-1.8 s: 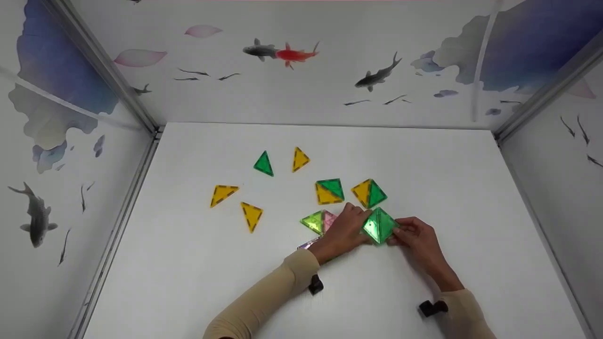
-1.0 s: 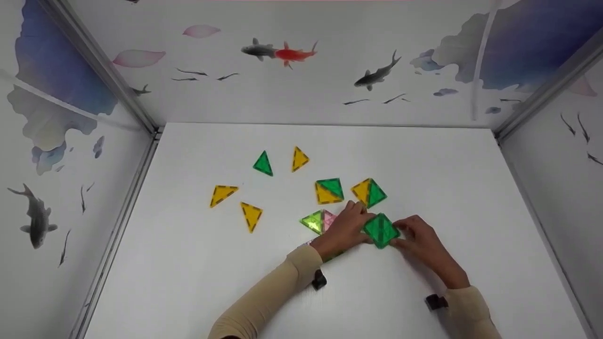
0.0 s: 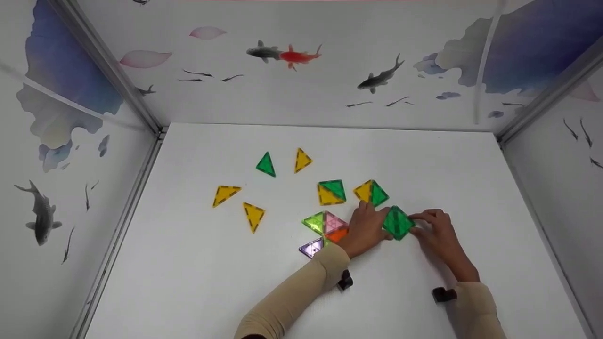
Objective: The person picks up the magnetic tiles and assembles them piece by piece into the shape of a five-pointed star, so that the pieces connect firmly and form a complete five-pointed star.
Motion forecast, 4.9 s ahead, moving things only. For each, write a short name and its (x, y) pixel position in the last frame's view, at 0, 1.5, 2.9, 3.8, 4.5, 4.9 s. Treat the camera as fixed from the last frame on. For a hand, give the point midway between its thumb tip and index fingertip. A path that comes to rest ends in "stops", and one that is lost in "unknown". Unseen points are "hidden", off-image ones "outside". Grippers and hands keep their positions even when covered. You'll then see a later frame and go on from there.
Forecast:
green triangular magnetic tile: (267, 166) (267, 166) (275, 170) (286, 173) stops
yellow triangular magnetic tile: (301, 160) (301, 160) (301, 168) (297, 171) stops
left hand: (395, 222) (274, 178) (281, 177) (271, 183) (232, 194) (230, 196)
right hand: (412, 224) (328, 173) (309, 175) (296, 189) (264, 220) (264, 221)

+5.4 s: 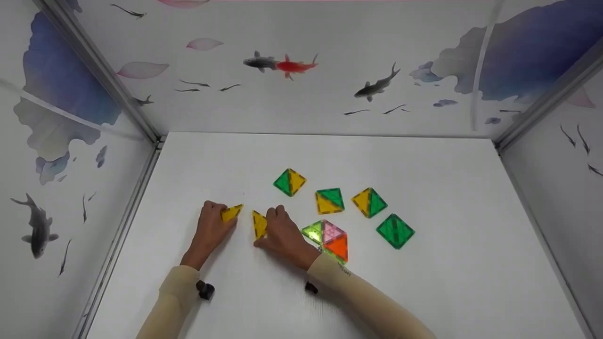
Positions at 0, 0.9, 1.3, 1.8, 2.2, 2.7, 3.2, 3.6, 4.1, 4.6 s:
multicolored five-tile magnetic base: (326, 242) (326, 242) (326, 242) (326, 242) (326, 242) (326, 242) (326, 242) (324, 249) (324, 253) (326, 255)
yellow triangular magnetic tile: (230, 214) (264, 218) (274, 220) (269, 219) (265, 216) (262, 214) stops
yellow triangular magnetic tile: (259, 224) (281, 218) (287, 220) (281, 219) (277, 217) (275, 213) stops
left hand: (237, 214) (271, 211) (280, 212) (274, 211) (271, 209) (269, 207) (306, 228) (315, 241) stops
right hand: (266, 229) (294, 218) (299, 220) (292, 217) (291, 215) (317, 214) (341, 224) (344, 234) stops

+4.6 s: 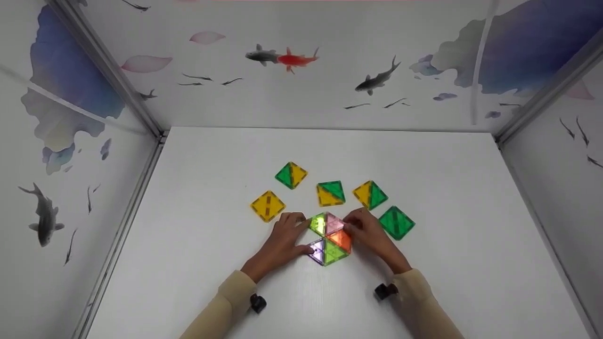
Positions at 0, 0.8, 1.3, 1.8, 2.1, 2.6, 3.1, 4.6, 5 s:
multicolored five-tile magnetic base: (327, 238) (327, 238) (329, 237) (330, 235) (331, 233) (335, 230) stops
left hand: (318, 234) (318, 234) (320, 234) (322, 232) (322, 231) (325, 227) (329, 224) (328, 194) (328, 193)
right hand: (347, 224) (344, 225) (347, 223) (350, 221) (351, 219) (354, 219) (353, 223) (339, 189) (339, 188)

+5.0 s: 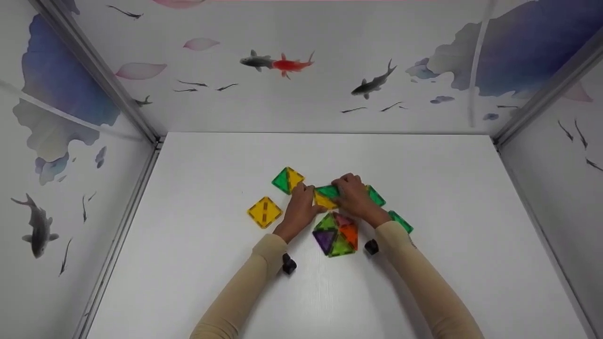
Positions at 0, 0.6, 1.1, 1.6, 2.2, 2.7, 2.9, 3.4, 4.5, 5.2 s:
yellow-green magnetic tile pair: (327, 197) (329, 197) (330, 192) (335, 197) (344, 206) (345, 208) (345, 208) (346, 210) (345, 210) (343, 204)
yellow-green magnetic tile pair: (374, 197) (374, 197) (374, 197) (374, 197) (374, 197) (374, 197) (374, 197) (374, 197) (363, 206) (361, 205)
left hand: (325, 198) (326, 196) (323, 189) (333, 188) (344, 195) (348, 197) (347, 198) (349, 200) (341, 197) (345, 208)
right hand: (337, 192) (337, 190) (339, 185) (352, 192) (358, 206) (358, 210) (359, 210) (360, 212) (370, 198) (370, 198)

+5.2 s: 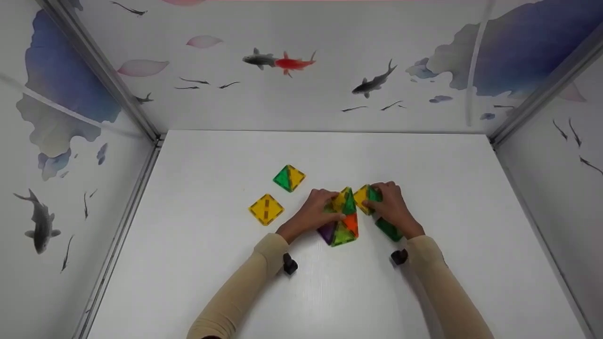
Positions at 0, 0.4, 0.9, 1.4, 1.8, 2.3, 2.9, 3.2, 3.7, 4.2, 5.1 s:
yellow-green magnetic tile pair: (344, 201) (337, 189) (338, 190) (337, 184) (337, 184) (337, 184) (337, 184) (337, 184) (337, 184) (339, 190) (339, 190)
yellow-green magnetic tile pair: (367, 199) (370, 201) (368, 199) (356, 201) (352, 205) (357, 200) (357, 195) (358, 199) (356, 205) (354, 209) (354, 211)
left hand: (346, 205) (340, 192) (347, 191) (354, 189) (353, 193) (354, 190) (353, 198) (352, 197) (349, 201) (341, 203) (341, 203)

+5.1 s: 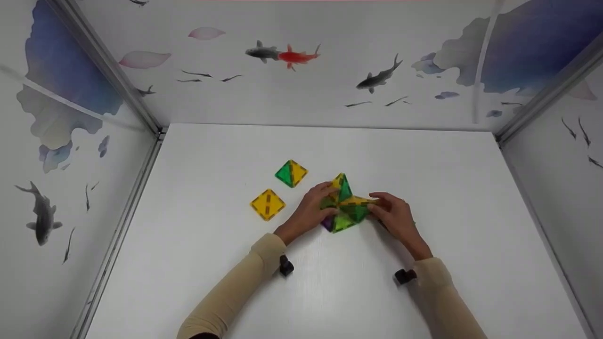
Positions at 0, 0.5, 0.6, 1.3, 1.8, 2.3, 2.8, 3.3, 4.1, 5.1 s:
green magnetic tile pair: (392, 223) (393, 221) (393, 221) (397, 220) (392, 208) (370, 210) (350, 211) (344, 215) (341, 227) (343, 223)
left hand: (343, 200) (327, 205) (326, 209) (328, 212) (332, 212) (343, 214) (343, 211) (342, 211) (343, 208) (339, 203)
right hand: (372, 202) (391, 213) (394, 214) (399, 210) (401, 196) (379, 200) (366, 202) (357, 208) (353, 232) (356, 232)

